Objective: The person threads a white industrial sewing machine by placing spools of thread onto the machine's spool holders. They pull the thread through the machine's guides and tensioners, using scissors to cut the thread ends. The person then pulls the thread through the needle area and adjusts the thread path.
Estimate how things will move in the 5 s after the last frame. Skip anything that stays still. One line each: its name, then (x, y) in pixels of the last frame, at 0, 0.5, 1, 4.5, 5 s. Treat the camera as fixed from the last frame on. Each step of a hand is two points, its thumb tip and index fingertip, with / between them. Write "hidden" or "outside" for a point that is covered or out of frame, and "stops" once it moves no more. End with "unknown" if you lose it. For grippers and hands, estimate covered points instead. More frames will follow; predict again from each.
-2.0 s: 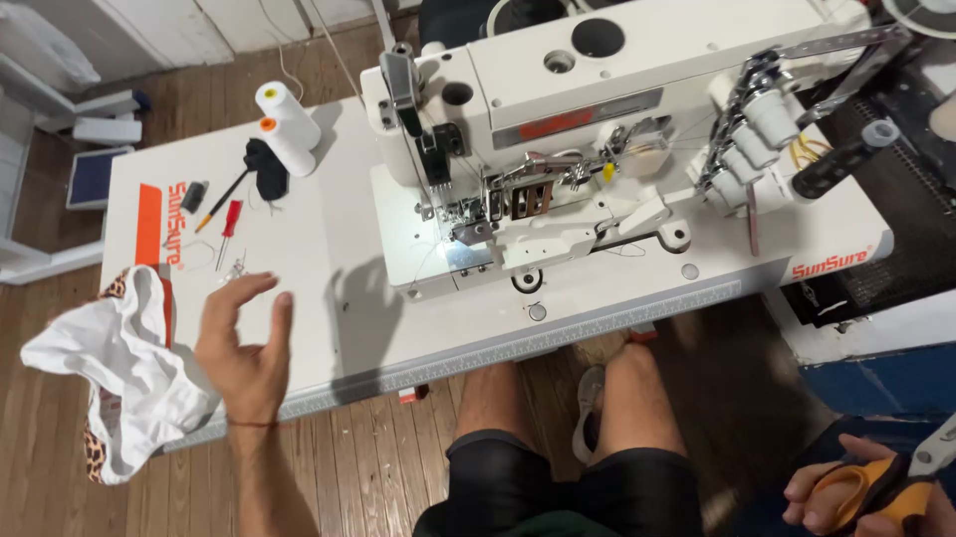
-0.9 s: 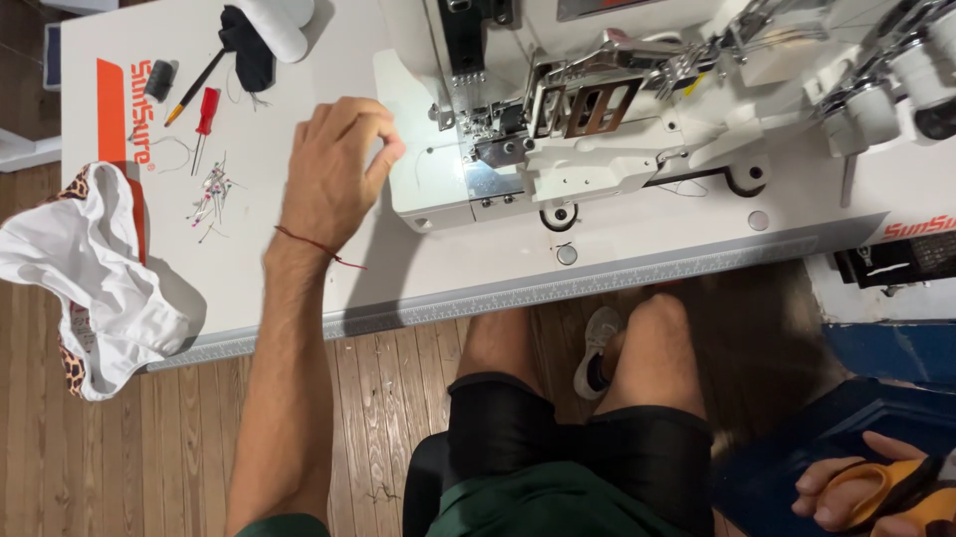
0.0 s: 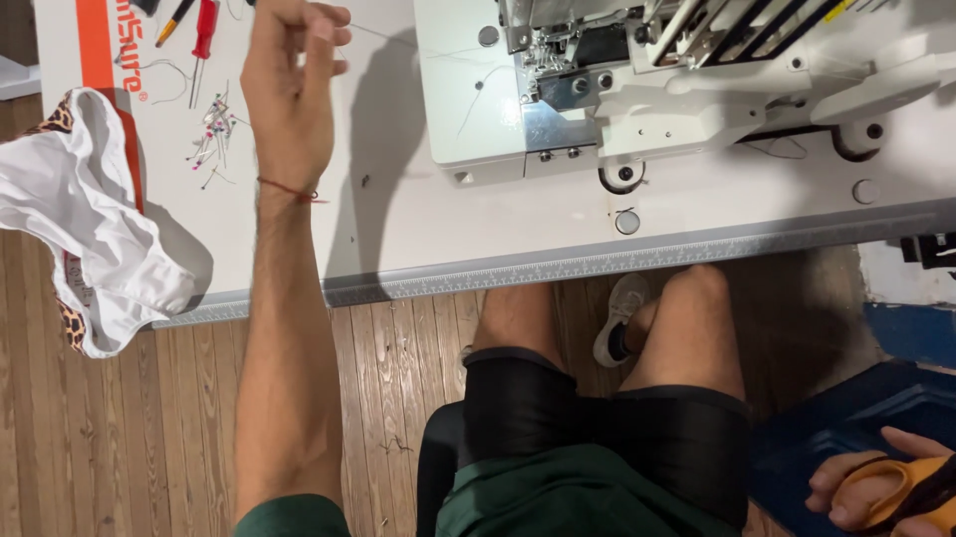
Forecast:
orange-handled scissors: (914, 486) (906, 481) (907, 488) hidden (878, 398)
short dark thread scrap: (332, 33) (322, 65) (314, 89) stops
left hand: (320, 24)/(323, 32) (313, 44)/(322, 11) (501, 44)/(491, 46) (355, 35)/(363, 59) (351, 61)/(363, 80)
right hand: (922, 479)/(868, 450) (893, 498)/(855, 435) (896, 501)/(863, 440) unknown

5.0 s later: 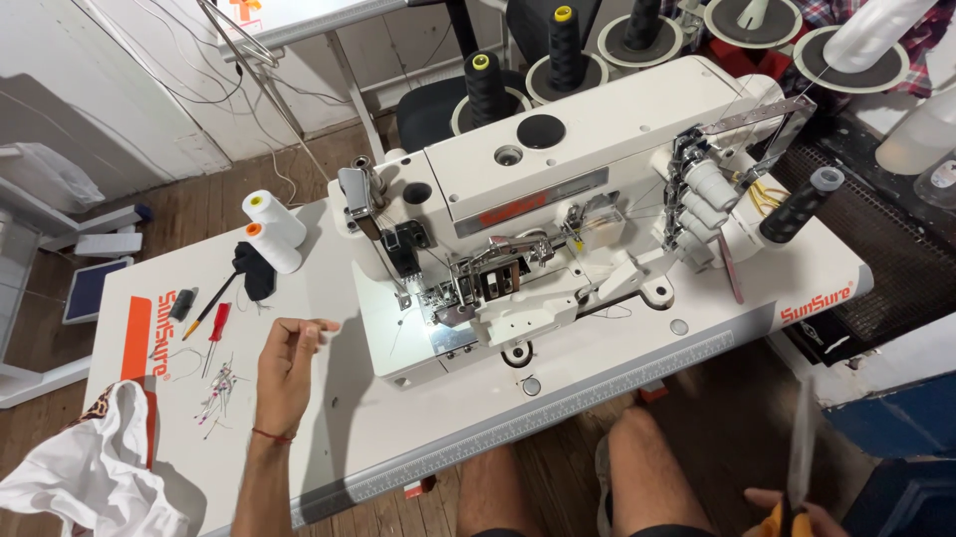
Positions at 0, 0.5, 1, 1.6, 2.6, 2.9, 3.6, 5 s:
orange-handled scissors: (793, 489) (892, 374) (839, 80) outside (536, 12) (566, 25) (851, 273) hidden
black thread cone: (487, 90) (487, 90) (487, 90) (487, 90) (487, 90) (487, 90) (487, 90) (486, 116)
left hand: (310, 328)/(318, 336) (307, 327)/(318, 331) (302, 325)/(307, 328) (266, 381)/(264, 373) (164, 441)/(154, 428) (166, 404)/(163, 391) (227, 182)/(226, 175) (539, 71)/(591, 53)
right hand: (781, 526)/(756, 490) (861, 411)/(884, 378) (837, 140)/(868, 63) (644, 24)/outside (567, 31)/outside (603, 44)/outside (847, 307)/(850, 279) unknown

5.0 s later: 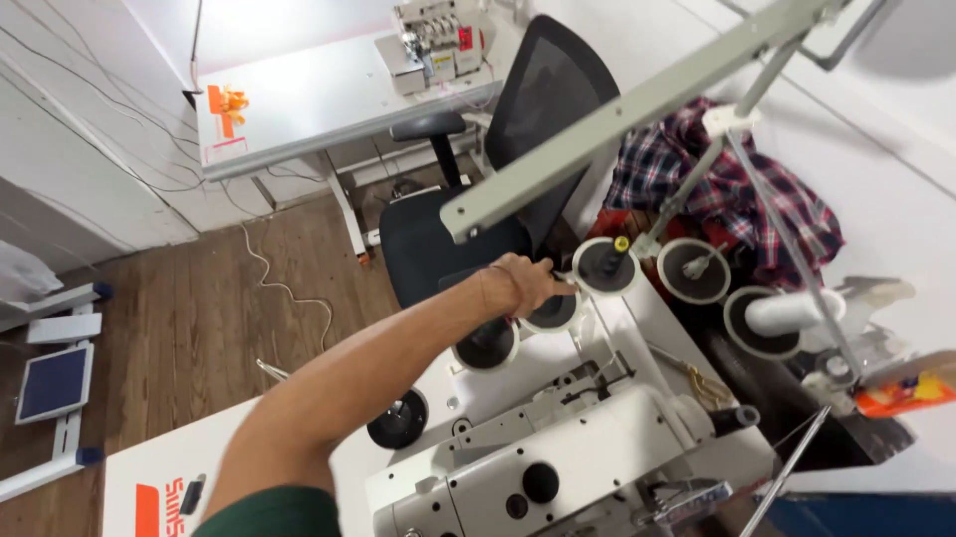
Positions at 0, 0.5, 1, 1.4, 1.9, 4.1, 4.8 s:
black thread cone: (481, 334) (468, 300) outside outside (136, 536) (146, 536) (146, 536)
black thread cone: (551, 298) (524, 262) (105, 519) outside (136, 486) (152, 476) (152, 476)
white thread cone with orange tip: (283, 452) (283, 452) (283, 452) (283, 452) (283, 452) (486, 333) (498, 340)
left hand: (528, 305)/(572, 290) (512, 266)/(521, 246) (94, 521)/(128, 481) outside (140, 495)/(138, 473) (485, 352)/(478, 311) (482, 378)/(470, 307)

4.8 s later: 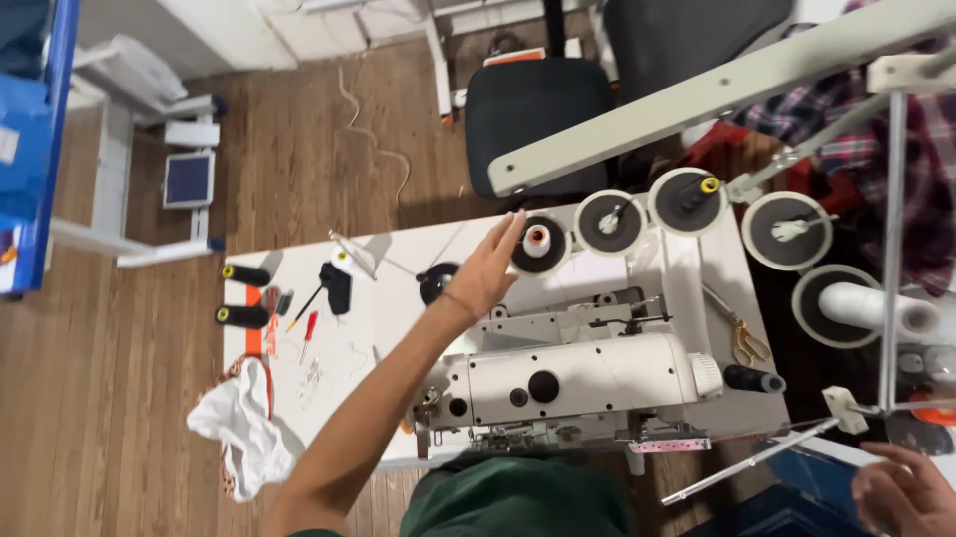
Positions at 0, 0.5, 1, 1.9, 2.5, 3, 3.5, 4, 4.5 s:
white thread cone with yellow tip: (351, 261) (351, 261) (267, 190) (641, 221) (636, 210) (648, 195) (626, 216) (632, 222) (637, 217)
thin thread strand: hidden hidden hidden hidden (668, 230) (667, 236) (659, 263) (649, 260) (642, 243)
left hand: (516, 279)/(520, 213) (342, 265)/(311, 226) (270, 201)/(246, 177) (644, 246)/(646, 202) (642, 234)/(628, 188) (644, 221)/(649, 173) (613, 236)/(627, 198) (623, 230)/(647, 203) (583, 193)/(613, 173)

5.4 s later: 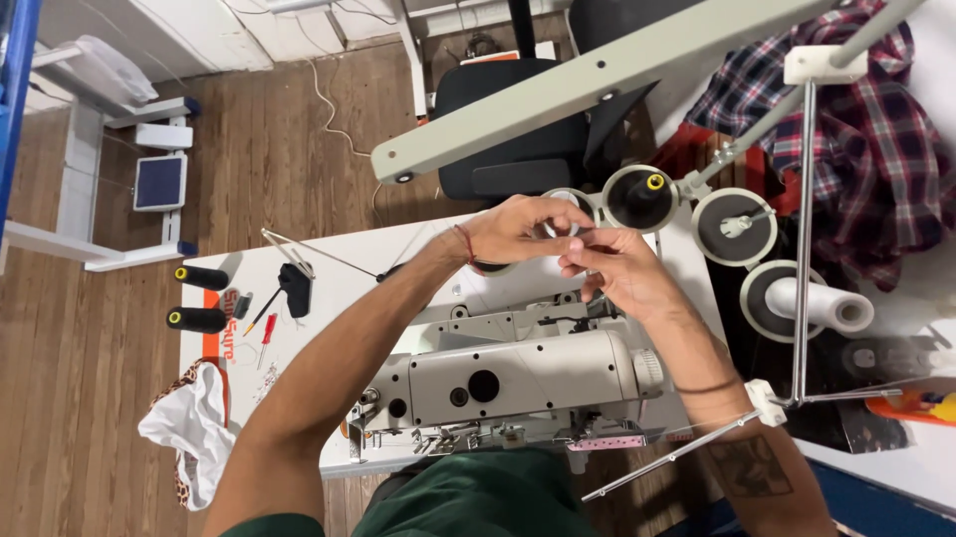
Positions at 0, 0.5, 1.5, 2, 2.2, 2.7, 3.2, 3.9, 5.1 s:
thin thread strand: (577, 239) (577, 252) (577, 255) (579, 252) (579, 252) (610, 236) (631, 199) (617, 193) (613, 200)
left hand: (580, 250)/(590, 229) (580, 261)/(576, 249) (585, 251)/(582, 245) (586, 240)/(586, 236) (586, 242)/(582, 236) (572, 238)/(580, 220) (640, 218)/(651, 199) (614, 199)/(614, 191) (613, 192)/(611, 200)
right hand: (571, 252)/(565, 248) (570, 272)/(569, 260) (583, 269)/(574, 271) (585, 272)/(577, 267) (588, 269)/(576, 269) (615, 244)/(619, 232) (642, 192)/(641, 193) (629, 193)/(628, 192) (609, 213)/(647, 194)

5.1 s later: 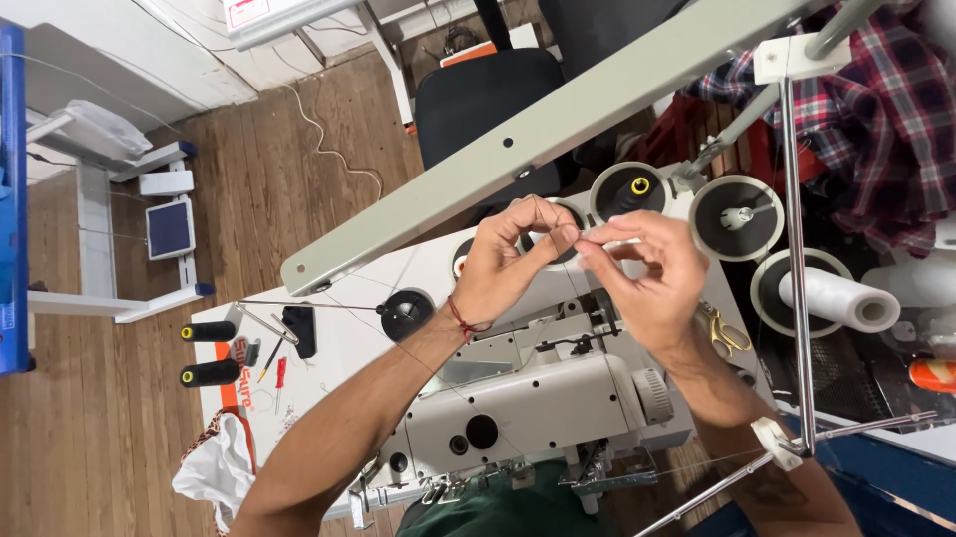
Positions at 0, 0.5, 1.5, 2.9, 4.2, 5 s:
thin thread strand: (580, 234) (583, 229) (593, 234) (596, 228) (604, 248) (591, 244)
left hand: (576, 230)/(576, 237) (585, 239)/(584, 241) (586, 241)/(587, 240) (559, 217)/(562, 223) (610, 247)/(599, 251) (599, 250)/(593, 239)
right hand: (580, 246)/(617, 221) (595, 236)/(592, 224) (600, 233)/(601, 230) (654, 243)/(640, 248) (704, 420)/(696, 418) (721, 329)/(725, 316)

